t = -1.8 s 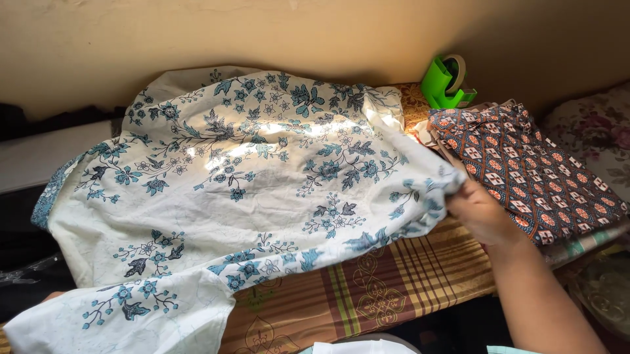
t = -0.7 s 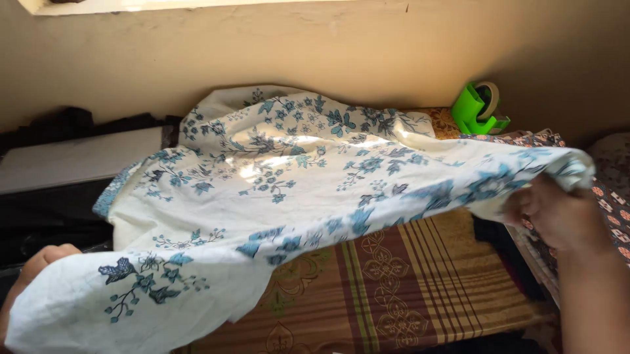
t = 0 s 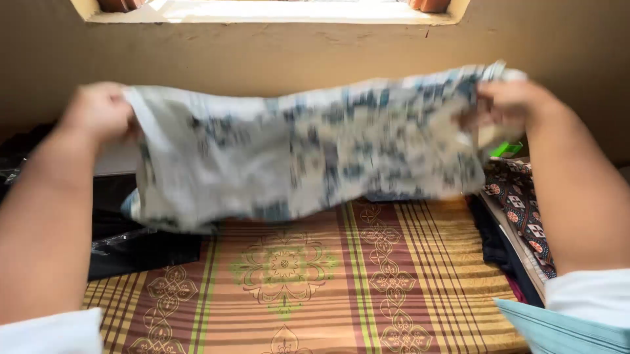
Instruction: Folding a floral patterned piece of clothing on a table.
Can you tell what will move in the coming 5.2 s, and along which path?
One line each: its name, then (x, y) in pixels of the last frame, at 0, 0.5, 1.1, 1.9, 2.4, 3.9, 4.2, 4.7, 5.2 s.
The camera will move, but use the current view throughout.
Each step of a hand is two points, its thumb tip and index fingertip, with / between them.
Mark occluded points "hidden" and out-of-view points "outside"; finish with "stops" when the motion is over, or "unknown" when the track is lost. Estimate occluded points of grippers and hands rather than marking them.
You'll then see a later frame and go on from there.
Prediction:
white shirt with blue floral print: (310, 148) (312, 145) (306, 211) (299, 217) (294, 209) (293, 210) (294, 212) (288, 204) (285, 201)
left hand: (122, 103)/(130, 96) (88, 224)/(103, 211) (100, 313)/(120, 300) (124, 322)/(127, 311) outside/(130, 322) (89, 194)/(84, 206) (112, 196)/(104, 202) (102, 189)/(101, 190) (91, 188)/(93, 190)
right hand: (481, 83)/(470, 91) (525, 173)/(514, 166) (519, 252)/(507, 242) (405, 274)/(397, 237) (380, 273)/(377, 239) outside/(238, 346) (178, 187)/(173, 184) (160, 159)/(140, 164) (138, 147)/(132, 142)

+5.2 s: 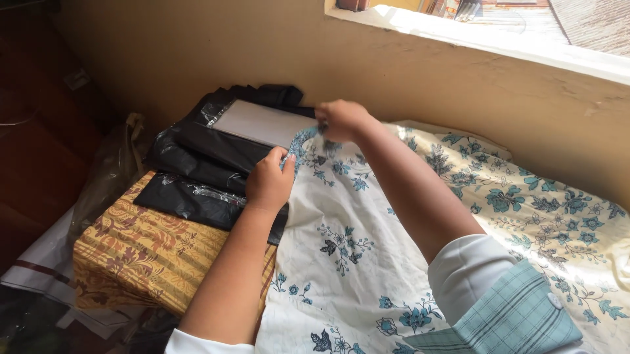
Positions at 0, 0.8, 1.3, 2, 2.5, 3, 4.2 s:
white shirt with blue floral print: (448, 246) (445, 248) (448, 249) (457, 267) (439, 250) (485, 261) (494, 262)
left hand: (292, 159)/(289, 159) (282, 160)/(277, 152) (288, 186)/(268, 177) (363, 238)/(363, 192) (339, 328)/(350, 260) outside outside
right hand: (327, 132)/(323, 126) (326, 120)/(316, 114) (294, 343)/(290, 306) (413, 309)/(408, 258) outside outside outside

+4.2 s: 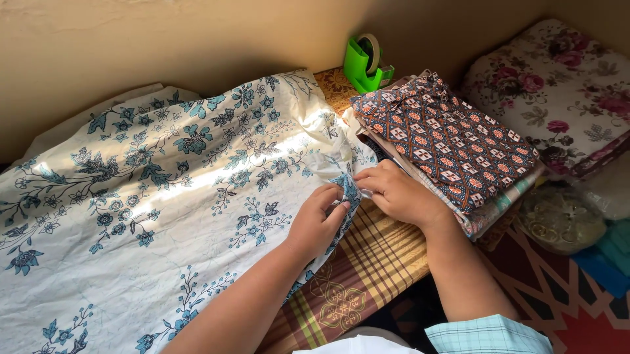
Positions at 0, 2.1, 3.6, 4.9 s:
white shirt with blue floral print: (162, 221) (159, 226) (164, 231) (172, 212)
left hand: (347, 201)/(346, 205) (383, 250)/(374, 201) (218, 216)/(223, 198) (149, 106)/(146, 90)
right hand: (377, 196)/(357, 193) outside (390, 208)/(381, 201) (392, 201)/(389, 181)

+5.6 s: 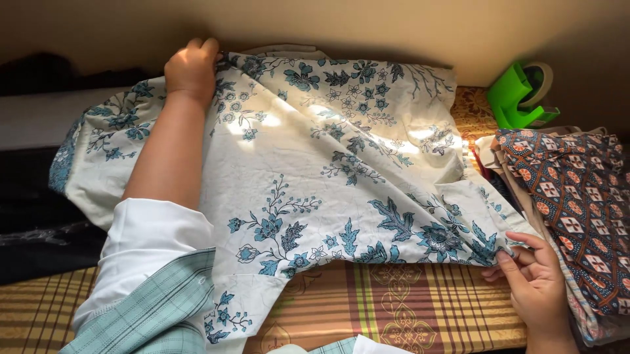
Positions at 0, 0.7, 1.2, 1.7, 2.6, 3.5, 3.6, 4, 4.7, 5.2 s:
white shirt with blue floral print: (276, 167) (274, 181) (277, 185) (273, 188) (282, 180) (277, 184) (277, 180) (281, 179) (290, 174) (281, 172)
left hand: (214, 55)/(210, 53) (296, 322)/(292, 310) (255, 305)/(262, 301) (276, 332)/(264, 314) (393, 329)/(417, 290) (463, 311)/(484, 275) (465, 311)/(484, 274) (462, 311)/(486, 275) (506, 245)/(493, 244) (482, 226)/(480, 222)
right hand: (501, 259)/(510, 236) (506, 263)/(513, 245) (518, 270)/(536, 252) (502, 286)/(508, 247) (555, 241)/(555, 220) (479, 130)/(470, 120) (488, 117)/(478, 103) (489, 165)/(496, 151) (538, 247)/(543, 226) (486, 202)/(496, 199)

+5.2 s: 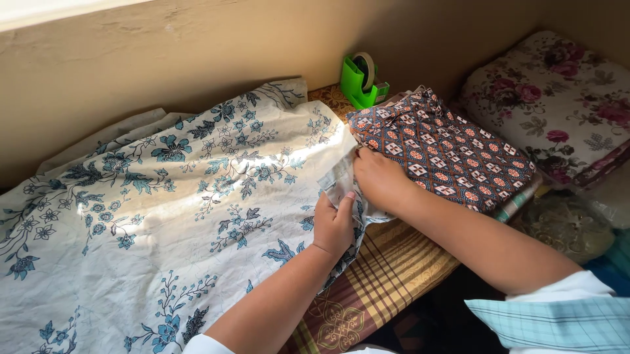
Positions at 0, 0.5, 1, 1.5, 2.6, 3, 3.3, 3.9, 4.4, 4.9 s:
white shirt with blue floral print: (162, 236) (164, 237) (163, 236) (161, 236) (187, 257) (177, 264) (179, 262) (144, 287) (170, 257) (168, 260)
left hand: (351, 197)/(352, 194) (349, 196)/(352, 193) (366, 201)/(365, 199) (380, 205)/(373, 206) (171, 342)/(135, 303) outside outside outside outside outside
right hand: (357, 174)/(363, 169) (339, 150)/(341, 142) (342, 143)/(341, 145) (379, 182)/(362, 157) (280, 259)/(259, 217) (312, 226)/(313, 186) (317, 211)/(319, 176) outside outside outside/(51, 323)

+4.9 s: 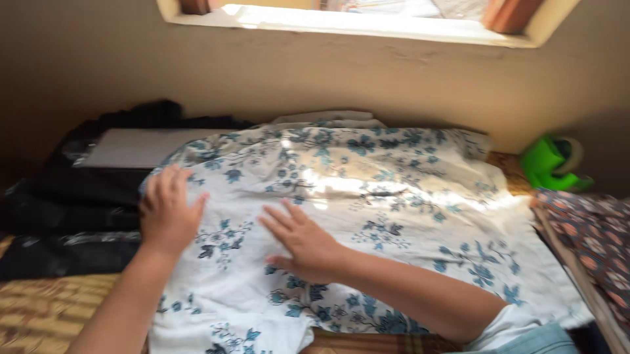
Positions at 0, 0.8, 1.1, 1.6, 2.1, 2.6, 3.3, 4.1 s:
white shirt with blue floral print: (335, 221) (340, 206) (339, 205) (338, 206) (335, 216) (333, 214) (335, 219) (333, 221)
left hand: (204, 199)/(189, 174) (308, 256)/(294, 213) (317, 293)/(318, 244) (236, 268)/(208, 237) (294, 234)/(287, 205) (296, 219)/(282, 191) (287, 203)/(278, 177) (143, 200)/(127, 236)
right hand: (265, 261)/(259, 217) (417, 248)/(430, 211) (418, 278)/(425, 236) (473, 262)/(493, 231) (382, 235)/(390, 204) (408, 208)/(424, 188) (437, 204)/(459, 187) (451, 208)/(474, 186)

